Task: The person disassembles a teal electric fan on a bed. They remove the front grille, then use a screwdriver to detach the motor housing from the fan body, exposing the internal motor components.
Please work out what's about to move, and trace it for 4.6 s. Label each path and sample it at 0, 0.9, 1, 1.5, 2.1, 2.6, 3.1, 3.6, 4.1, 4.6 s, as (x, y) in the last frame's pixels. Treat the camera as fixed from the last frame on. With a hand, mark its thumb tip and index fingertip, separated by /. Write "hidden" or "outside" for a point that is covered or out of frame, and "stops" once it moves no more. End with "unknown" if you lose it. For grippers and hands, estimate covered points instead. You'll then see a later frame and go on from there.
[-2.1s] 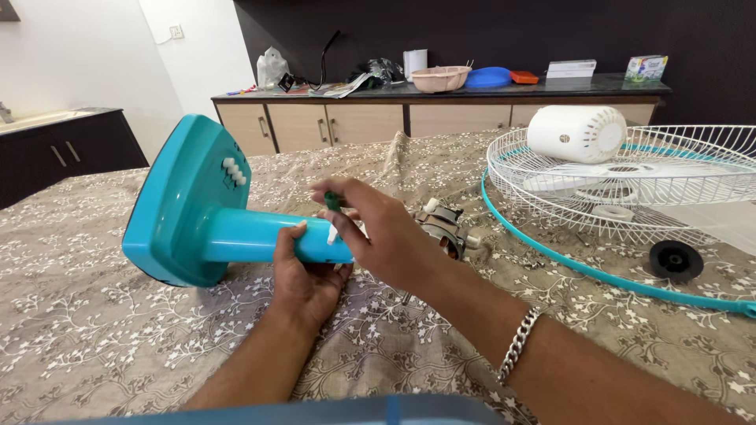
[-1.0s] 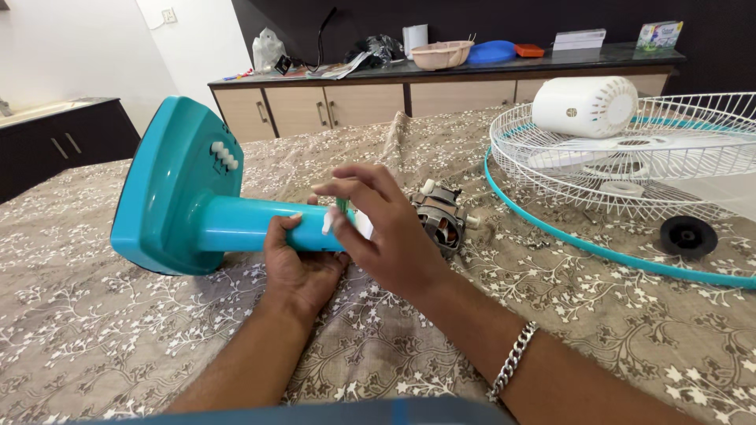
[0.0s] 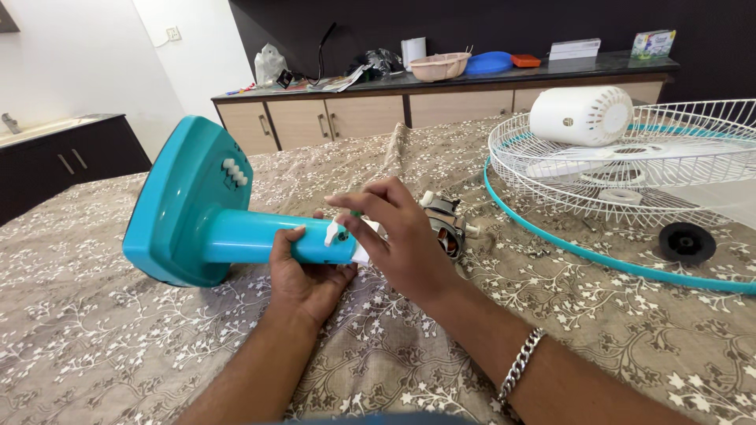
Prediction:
green-handled screwdriver: (354, 216) (325, 194) (326, 190) (339, 197) (332, 196) (332, 201) (334, 186) (409, 202) (402, 232) (404, 214)
left hand: (299, 227)/(320, 215) (259, 239)/(330, 229) (258, 242)/(330, 228) (254, 253)/(325, 228) (262, 255)/(332, 233) (269, 253)/(325, 241) (267, 249)/(338, 250) (358, 242)/(347, 273) (375, 164)/(392, 185) (307, 228)/(311, 239)
right hand: (346, 219)/(334, 197) (315, 203)/(303, 178) (316, 201)/(299, 175) (320, 207)/(309, 178) (320, 203)/(311, 181) (308, 211)/(311, 187) (324, 185)/(316, 157) (384, 168)/(379, 179) (399, 209)/(368, 203) (383, 174)/(376, 181)

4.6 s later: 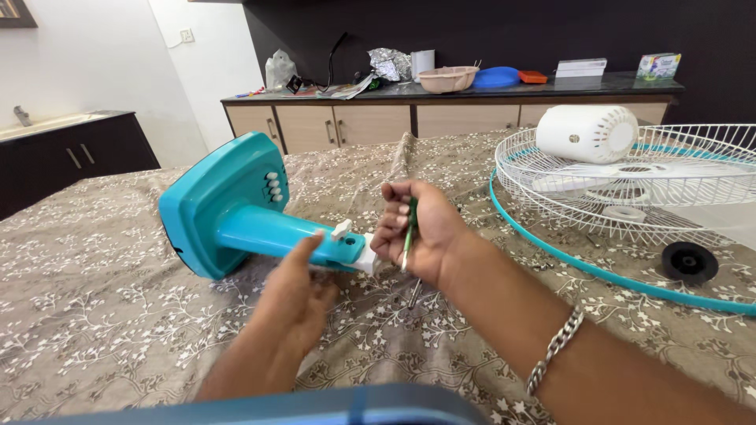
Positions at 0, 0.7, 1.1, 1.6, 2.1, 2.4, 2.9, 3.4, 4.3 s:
green-handled screwdriver: (411, 224) (368, 218) (369, 219) (360, 219) (360, 201) (419, 192) (432, 198) (417, 201) (385, 241)
bolt with white wing head: hidden hidden hidden hidden hidden hidden (364, 245) (399, 227) (353, 227)
left hand: (314, 235)/(316, 246) (320, 221)/(336, 233) (320, 228)/(328, 234) (321, 230)/(332, 233) (323, 230)/(333, 238) (325, 228)/(329, 268) (370, 226)/(371, 241) (394, 226)/(394, 210) (342, 231)/(346, 221)
right hand: (392, 184)/(384, 190) (359, 228)/(357, 217) (348, 238)/(358, 227) (339, 233)/(351, 225) (348, 207)/(360, 212) (430, 169)/(403, 170) (435, 185)/(426, 187) (425, 182)/(410, 190) (365, 241)/(372, 228)

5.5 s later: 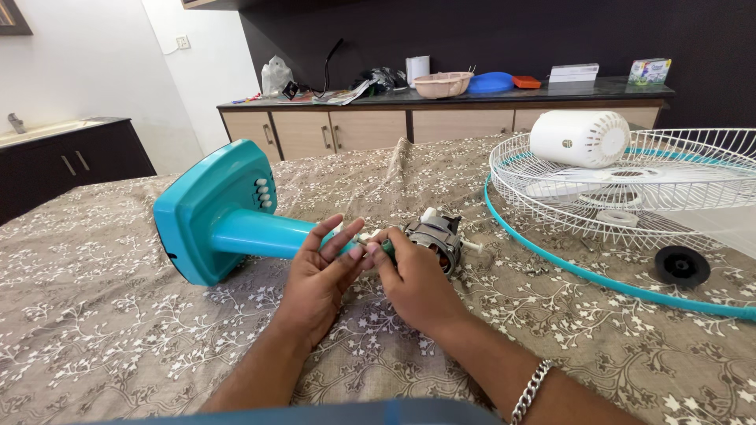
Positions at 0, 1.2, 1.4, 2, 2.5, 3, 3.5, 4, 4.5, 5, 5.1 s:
left hand: (348, 249)/(342, 219) (339, 245)/(341, 222) (348, 251)/(343, 217) (345, 249)/(340, 217) (337, 246)/(326, 227) (352, 247)/(348, 225) (344, 244)/(356, 241) (344, 245)/(354, 232) (348, 247)/(350, 227) (346, 248)/(350, 238) (345, 245)/(343, 236)
right hand: (369, 249)/(371, 253) (370, 254)/(371, 253) (368, 254)/(371, 253) (367, 253)/(370, 250) (362, 254)/(371, 250) (367, 259)/(364, 260) (369, 252)/(372, 259) (371, 256)/(376, 257) (377, 250)/(377, 255) (364, 257)/(375, 256) (363, 267)/(373, 257)

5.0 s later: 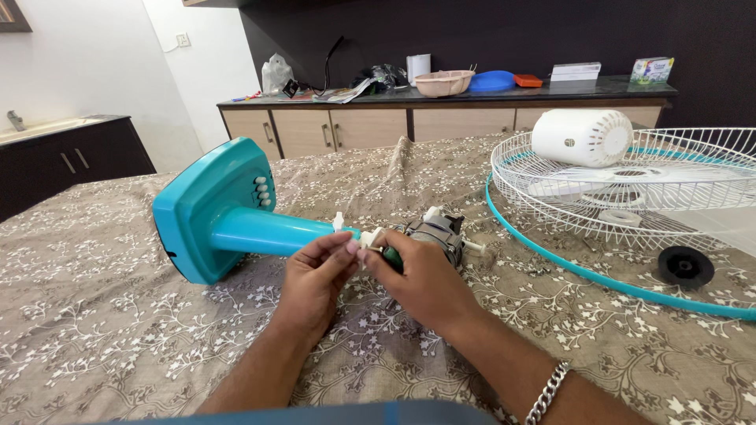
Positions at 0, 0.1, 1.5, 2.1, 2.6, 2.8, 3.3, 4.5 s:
left hand: (346, 247)/(349, 237) (345, 245)/(343, 235) (343, 243)/(330, 233) (349, 242)/(358, 230) (341, 235)/(355, 261) (353, 244)/(354, 246) (351, 242)/(358, 252) (351, 239)/(362, 262)
right hand: (364, 257)/(374, 256) (363, 267)/(373, 257) (368, 258)/(380, 258) (366, 254)/(374, 249) (366, 262)/(366, 245) (369, 260)/(364, 244) (367, 256)/(374, 247) (368, 261)/(373, 245)

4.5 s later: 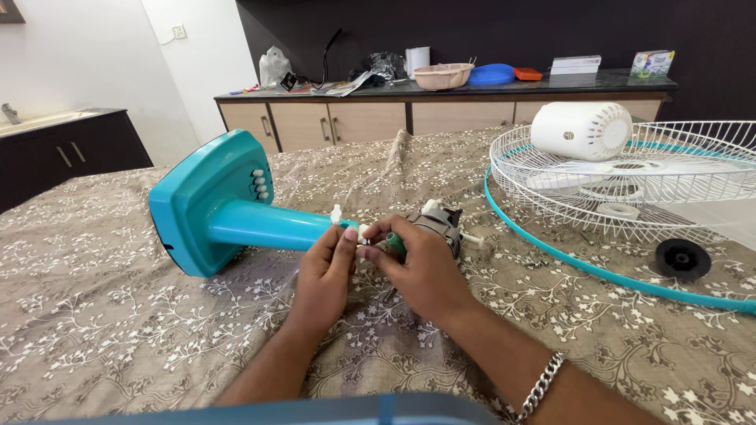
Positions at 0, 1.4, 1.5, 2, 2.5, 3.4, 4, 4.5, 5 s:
green-handled screwdriver: (393, 242) (386, 244) (394, 235) (390, 240) (462, 193) (552, 220) (519, 224) (469, 214) (367, 220)
bolt with white wing head: (363, 236) (361, 237) (364, 233) (365, 234) hidden hidden (501, 233) (508, 239) (515, 245)
left hand: (348, 232)/(359, 254) (348, 232)/(360, 260) (350, 238)/(364, 254) (353, 236)/(365, 262) (309, 225)/(334, 256) (280, 223)/(297, 240) (281, 228)/(261, 246) (284, 217)/(302, 233) (317, 225)/(327, 229)
right hand: (364, 253)/(370, 238) (365, 247)/(371, 238) (367, 238)/(374, 233) (366, 245)/(372, 235) (436, 190)/(437, 194) (531, 231)/(540, 235) (496, 232)/(507, 228) (438, 212)/(455, 217) (331, 243)/(362, 212)

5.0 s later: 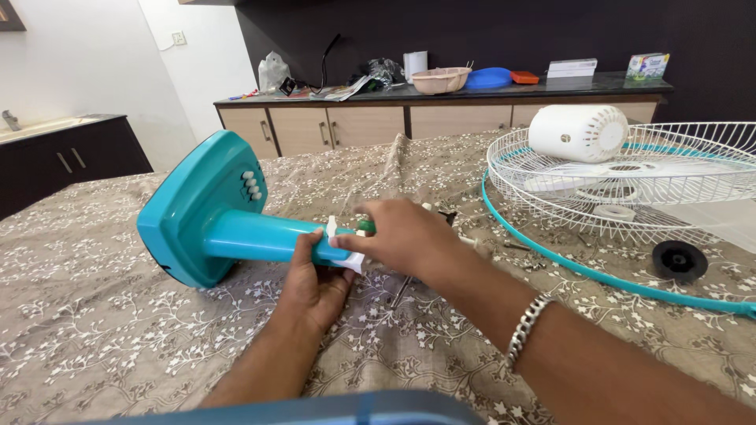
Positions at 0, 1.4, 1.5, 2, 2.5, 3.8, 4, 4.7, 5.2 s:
teal fan base with stand: (227, 222) (219, 218) (221, 211) (213, 215) (210, 223) (212, 216) (209, 225) (214, 213) (200, 206)
green-handled screwdriver: (366, 226) (333, 221) (333, 220) (327, 236) (327, 234) (306, 241) (312, 245) (312, 244) (308, 238)
metal fan motor: (433, 230) (421, 238) (422, 239) (426, 239) (432, 244) (419, 240) stops
white plastic wing knob: (332, 227) (325, 235) (324, 243) (324, 246) (313, 242) (299, 242) (304, 244) (321, 251) (312, 244)
left hand: (317, 230)/(327, 234) (285, 229)/(324, 223) (288, 230)/(328, 222) (286, 235)/(320, 224) (283, 237)/(317, 227) (284, 238)/(315, 227) (279, 238)/(315, 227) (286, 238)/(318, 230) (273, 229)/(308, 225)
right hand: (330, 248)/(361, 217) (327, 235)/(319, 222) (318, 237)/(332, 216) (338, 244)/(314, 250) (325, 246)/(310, 239) (315, 251)/(301, 241) (316, 253)/(310, 250) (322, 257)/(316, 258) (320, 239)/(305, 244)

